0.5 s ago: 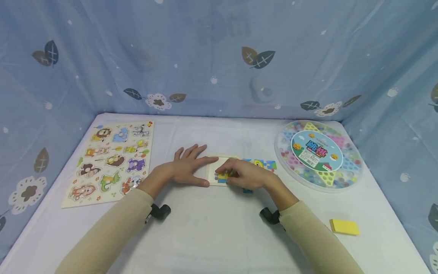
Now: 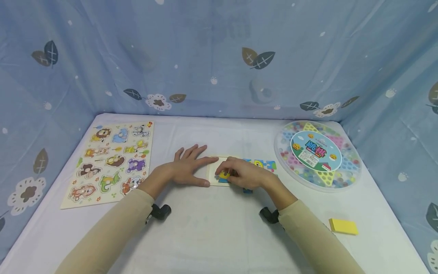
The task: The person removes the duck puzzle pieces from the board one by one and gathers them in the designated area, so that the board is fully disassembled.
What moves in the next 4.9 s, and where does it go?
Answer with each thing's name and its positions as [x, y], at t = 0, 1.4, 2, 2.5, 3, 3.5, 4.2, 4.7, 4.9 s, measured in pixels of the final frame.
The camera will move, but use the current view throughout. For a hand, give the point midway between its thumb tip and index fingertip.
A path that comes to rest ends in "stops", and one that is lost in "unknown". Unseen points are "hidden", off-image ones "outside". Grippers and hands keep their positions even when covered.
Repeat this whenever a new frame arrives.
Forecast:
yellow and blue duck jigsaw piece: [223, 177] [235, 173] [251, 176] [259, 186] [261, 190] stops
right hand: [223, 177] [236, 174] [252, 178] [260, 186] [263, 190] [263, 188] [263, 191] [255, 183] [250, 179]

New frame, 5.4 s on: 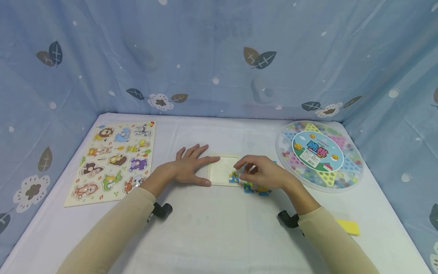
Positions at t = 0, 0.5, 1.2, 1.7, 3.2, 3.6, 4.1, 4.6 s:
blue, green and yellow corner jigsaw piece: [234, 178] [234, 178] [234, 178] [235, 177] [252, 175] [263, 176] [273, 181] [277, 189]
right hand: [239, 175] [235, 175] [234, 177] [233, 177] [252, 176] [264, 177] [273, 183] [277, 189]

